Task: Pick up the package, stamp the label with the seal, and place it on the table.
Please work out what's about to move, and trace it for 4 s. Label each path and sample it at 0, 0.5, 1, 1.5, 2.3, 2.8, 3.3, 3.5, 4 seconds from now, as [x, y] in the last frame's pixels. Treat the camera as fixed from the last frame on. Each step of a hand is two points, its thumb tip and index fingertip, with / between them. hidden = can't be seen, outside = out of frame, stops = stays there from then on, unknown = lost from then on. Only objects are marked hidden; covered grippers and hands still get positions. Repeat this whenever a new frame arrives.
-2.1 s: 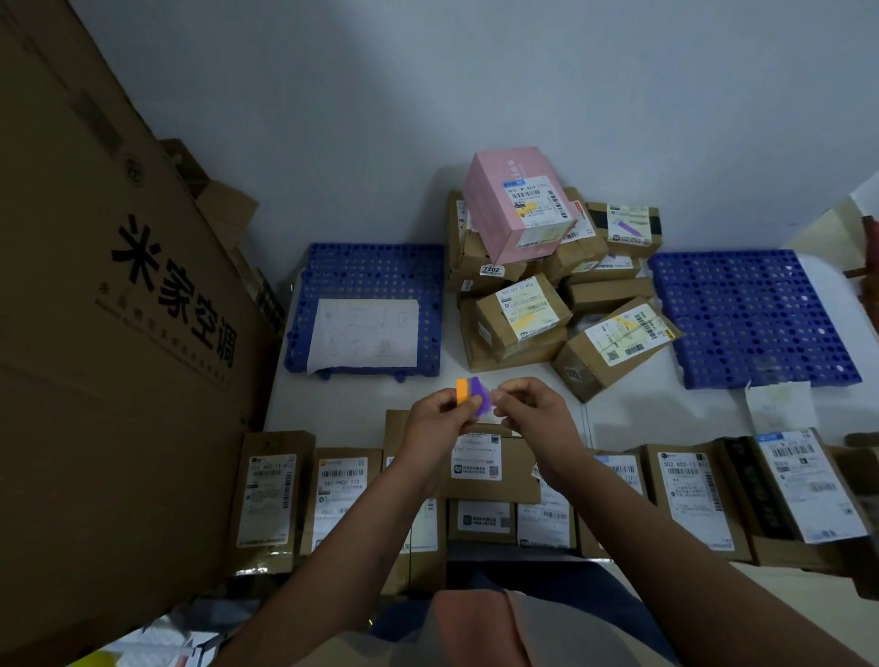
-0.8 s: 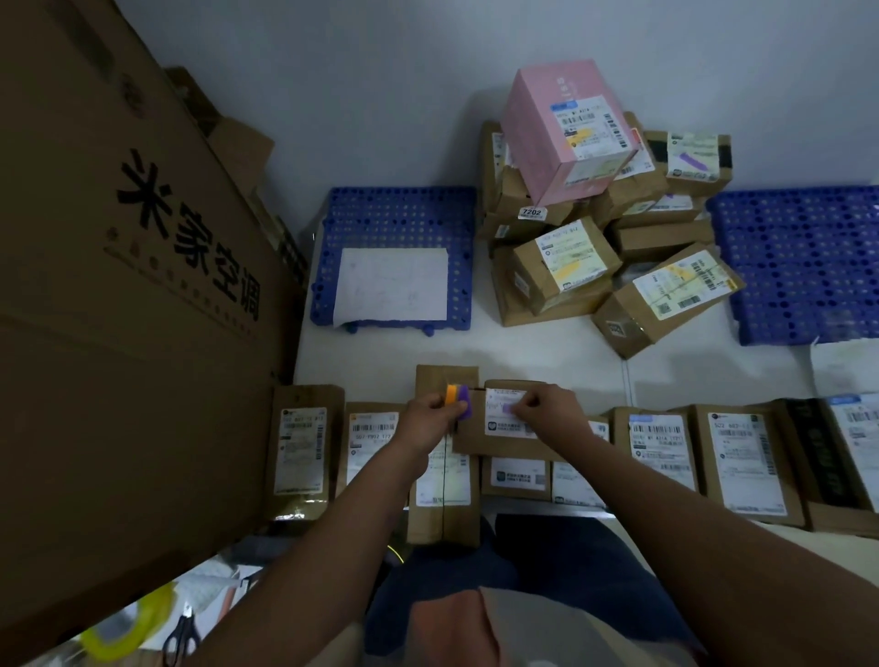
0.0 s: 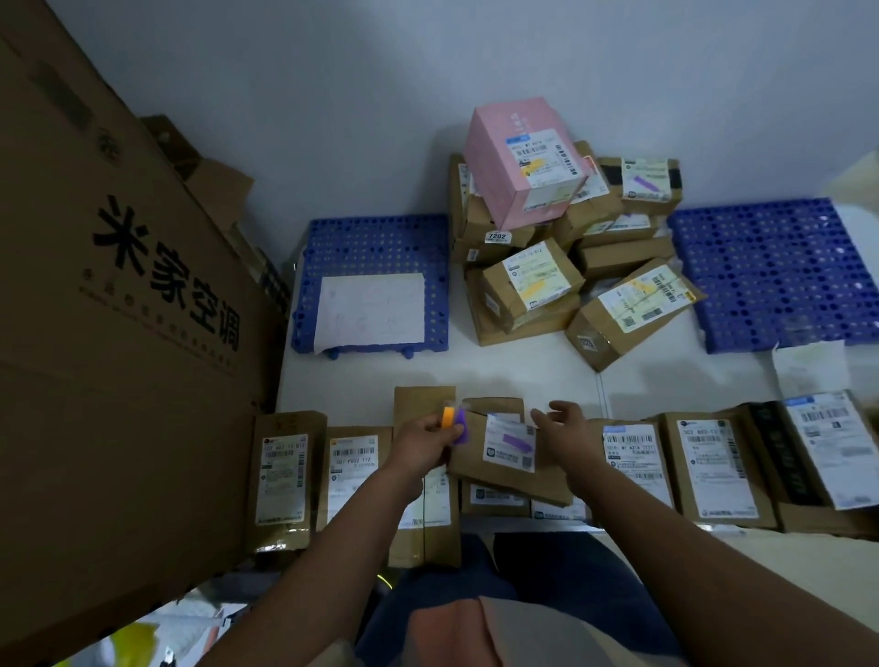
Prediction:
orange and purple sticky tab pad: [455, 419] [521, 309] [529, 304] [524, 317] [451, 417] [454, 431] [459, 406] [470, 394] [496, 407]
flat cardboard package: [510, 455] [593, 380] [667, 288] [650, 277] stops
small cardboard box with orange logo label: [352, 470] [352, 470] [352, 470] [352, 470] [352, 470] [349, 475] [346, 394] [418, 395] [445, 412]
purple sticky tab: [516, 443] [604, 372] [678, 290] [654, 283] stops
left hand: [459, 428]/[460, 420] [530, 316]/[523, 308] [537, 308]/[532, 304] [531, 324]/[529, 320] [361, 464]/[323, 431] [394, 482]/[333, 431] [392, 405]/[341, 344] [435, 394]/[387, 339] [423, 430]/[416, 379]
right hand: [533, 409]/[549, 405] [640, 389]/[616, 391] [659, 314]/[652, 314] [616, 317]/[609, 316] [456, 406]/[454, 408] [460, 422]/[457, 423] [459, 397]/[450, 400] [468, 385]/[454, 389] [496, 400]/[483, 402]

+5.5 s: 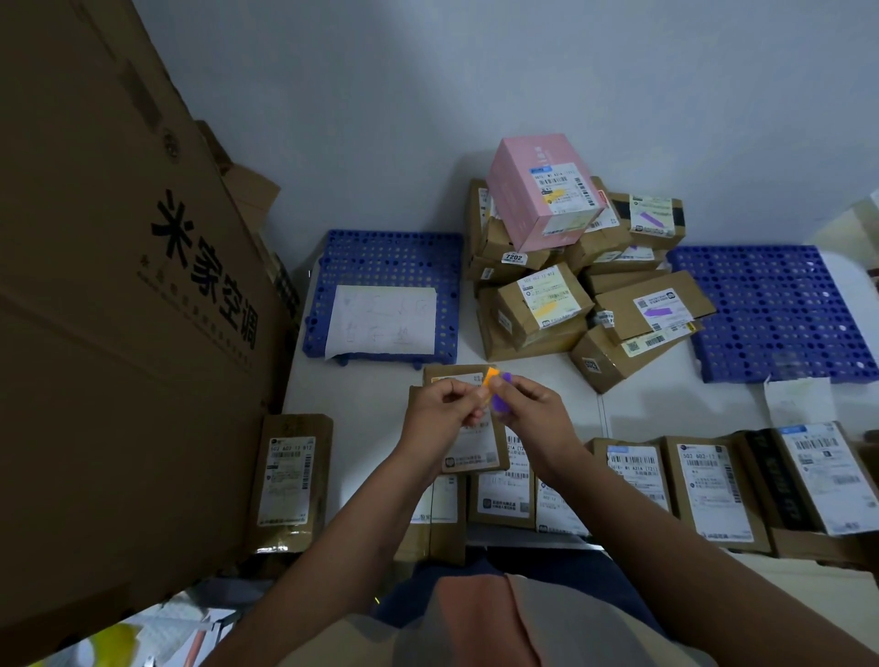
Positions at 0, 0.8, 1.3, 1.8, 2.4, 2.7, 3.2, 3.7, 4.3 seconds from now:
orange and purple sticky tab pad: [497, 389] [494, 387] [517, 389] [493, 428] [500, 413] [496, 407] [453, 401] [438, 412] [437, 424]
small cardboard box with orange logo label: [466, 424] [466, 424] [466, 424] [466, 424] [466, 424] [452, 407] [355, 394] [368, 404] [368, 404]
taped cardboard box with black print: [290, 481] [290, 481] [290, 481] [290, 481] [290, 481] [290, 481] [290, 481] [290, 469] [299, 444]
orange sticky tab: hidden hidden [448, 373] [454, 439] [358, 429] stops
left hand: [483, 387]/[483, 397] [470, 384]/[482, 393] [437, 378]/[443, 393] [445, 430]/[440, 443] [420, 420]/[410, 427] [450, 420]/[429, 374] [361, 418]/[325, 383] [325, 475]/[294, 448] [327, 460]/[273, 435]
right hand: [495, 381]/[484, 383] [491, 386]/[481, 384] [509, 386]/[505, 386] [486, 420]/[475, 421] [496, 406]/[485, 413] [488, 400]/[482, 403] [447, 395]/[453, 392] [426, 406]/[432, 404] [429, 416]/[434, 412]

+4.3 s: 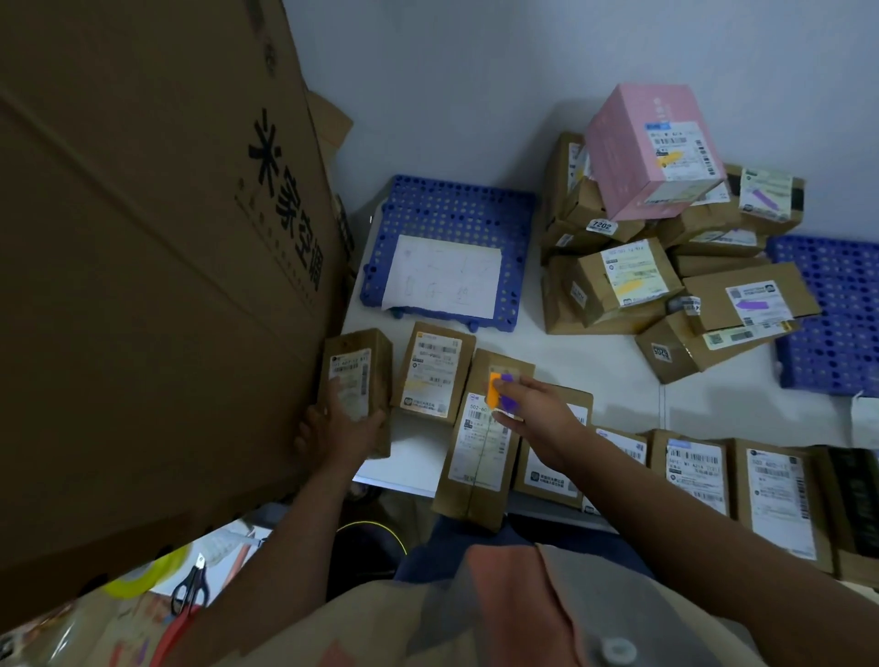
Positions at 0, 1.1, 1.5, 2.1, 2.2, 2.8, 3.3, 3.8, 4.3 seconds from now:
orange and purple sticky tab pad: [501, 392] [610, 373] [596, 372] [563, 377] [555, 375] [556, 371] [550, 368] [551, 364] [540, 371]
taped cardboard box with black print: [356, 391] [568, 347] [556, 344] [441, 354] stops
orange sticky tab: hidden hidden hidden hidden hidden hidden hidden [516, 334] [427, 351]
left hand: [381, 411]/[331, 379] [537, 404]/[517, 325] [525, 396]/[502, 322] [404, 371]/[389, 337] [421, 352]/[420, 332] [543, 369]/[536, 373] [529, 360]/[532, 368] [506, 344]/[515, 354] [422, 355]/[420, 369]
right hand: [494, 383]/[498, 380] [605, 359]/[585, 360] [591, 359]/[576, 363] [561, 367]/[552, 366] [554, 366]/[547, 365] [552, 363]/[545, 362] [545, 363]/[538, 360] [544, 358]/[542, 355] [535, 365]/[534, 361]

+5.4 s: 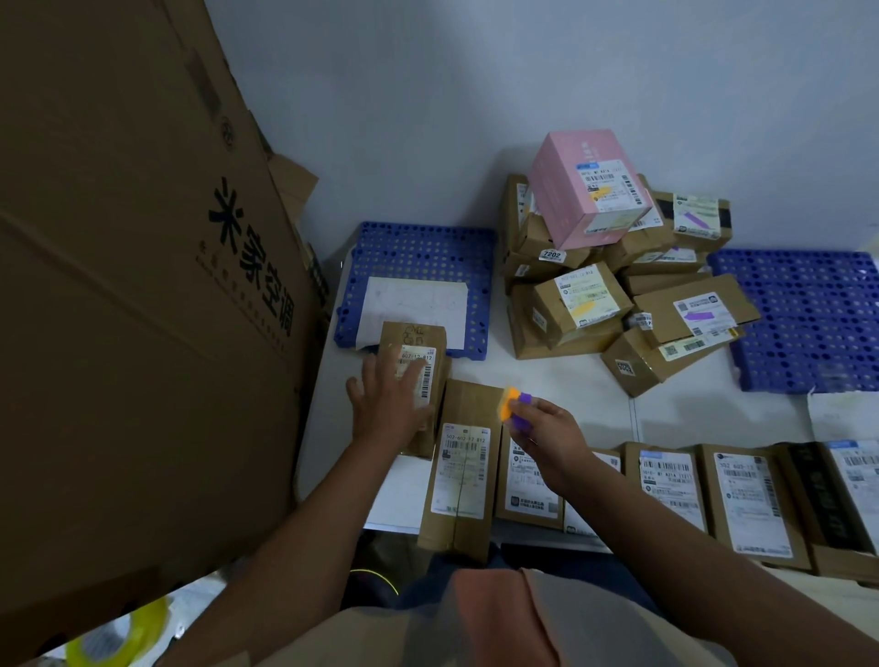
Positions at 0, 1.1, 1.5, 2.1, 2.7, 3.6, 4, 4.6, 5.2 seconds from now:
orange and purple sticky tab pad: [516, 407] [518, 412] [529, 425] [531, 454] [537, 453] [526, 431] [526, 431] [523, 426] [522, 419]
taped cardboard box with black print: [409, 385] [379, 389] [366, 387] [332, 409] stops
long cardboard box with taped seam: [461, 468] [461, 468] [461, 468] [465, 467] [471, 435] stops
left hand: [432, 407]/[418, 360] [395, 441]/[429, 391] [432, 416]/[458, 377] [469, 538]/[440, 475] [458, 485]/[434, 456] [509, 429]/[513, 436] [501, 426]/[511, 440] [507, 421]/[505, 423] [506, 410]/[508, 409]
right hand: [508, 404]/[509, 402] [512, 407]/[513, 404] [525, 420]/[524, 418] [524, 452]/[527, 446] [531, 451]/[534, 445] [519, 428]/[517, 425] [518, 429]/[518, 427] [512, 419]/[509, 420] [516, 412]/[511, 414]

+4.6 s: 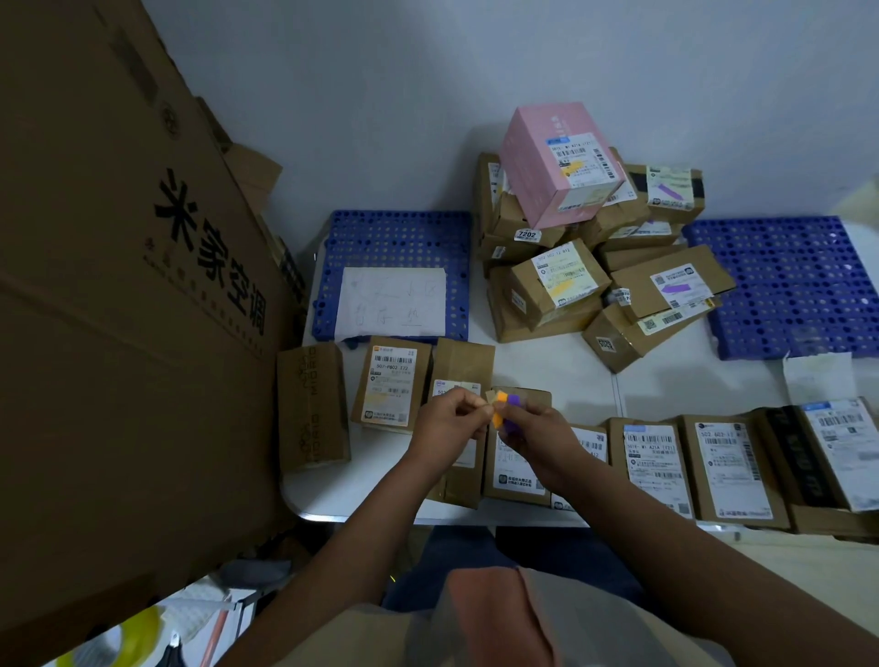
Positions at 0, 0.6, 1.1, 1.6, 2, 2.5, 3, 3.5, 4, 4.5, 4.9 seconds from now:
orange and purple sticky tab pad: [505, 410] [504, 403] [507, 406] [531, 411] [529, 421] [550, 423] [612, 457] [644, 460] [654, 466] [605, 467] [572, 461]
orange sticky tab: hidden hidden hidden [424, 413] [439, 430] [439, 433] [439, 439] stops
left hand: [489, 406]/[487, 409] [487, 396]/[489, 394] [491, 399]/[490, 401] [421, 411]/[426, 416] [435, 442]/[435, 437] [437, 440]/[430, 436] [474, 443]/[471, 410] [507, 490]/[506, 437] [512, 488]/[508, 436] [577, 460]/[573, 462] [556, 458]/[561, 463]
right hand: [494, 404]/[491, 405] [497, 397]/[493, 398] [500, 396]/[497, 400] [524, 401]/[521, 404] [519, 412]/[516, 414] [542, 414]/[540, 418] [604, 447]/[606, 455] [634, 453]/[630, 454] [645, 457]/[642, 461] [597, 461]/[594, 465] [565, 454]/[559, 455]

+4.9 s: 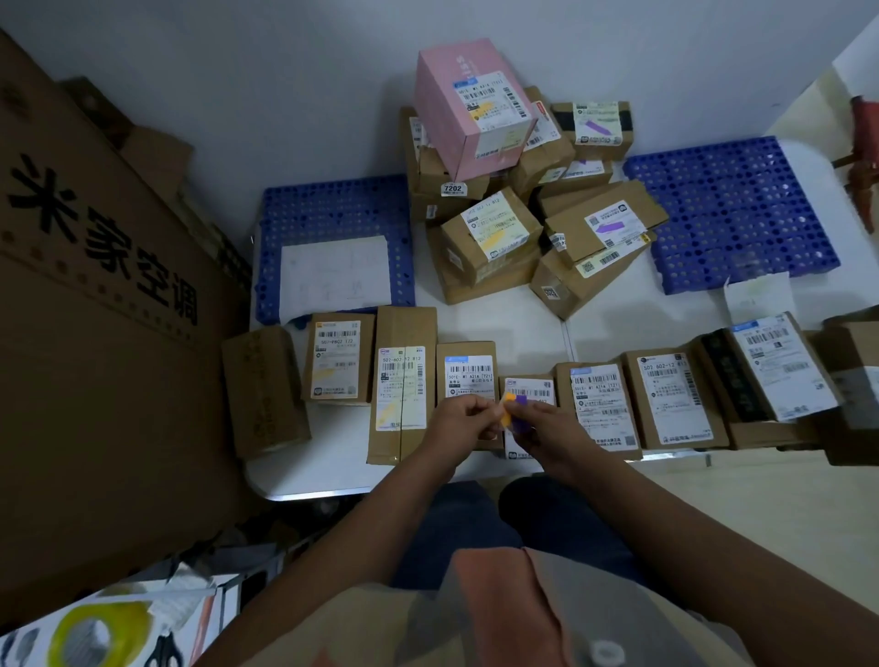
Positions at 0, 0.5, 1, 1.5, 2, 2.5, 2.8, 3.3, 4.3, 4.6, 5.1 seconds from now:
orange and purple sticky tab pad: [514, 410] [537, 408] [554, 413] [564, 408] [575, 390] [605, 368] [623, 366] [619, 358] [478, 353] [453, 365] [446, 375]
purple sticky tab: hidden hidden hidden hidden hidden hidden hidden hidden [580, 396] [544, 415] [520, 427]
left hand: [498, 409]/[503, 413] [455, 411]/[445, 419] [454, 408]/[445, 416] [459, 397]/[444, 387] [568, 388]/[571, 392] [616, 375]/[613, 374] [629, 371]/[624, 372] [626, 364]/[626, 364] [486, 359]/[488, 358] [460, 370]/[462, 368] [452, 381]/[454, 377]
right hand: [506, 404]/[502, 406] [529, 403]/[530, 408] [545, 408]/[542, 412] [560, 408]/[554, 406] [580, 390]/[580, 390] [622, 372]/[615, 379] [641, 364]/[629, 373] [640, 357]/[630, 365] [577, 399]/[574, 402] [542, 417]/[549, 428] [519, 424]/[523, 439]

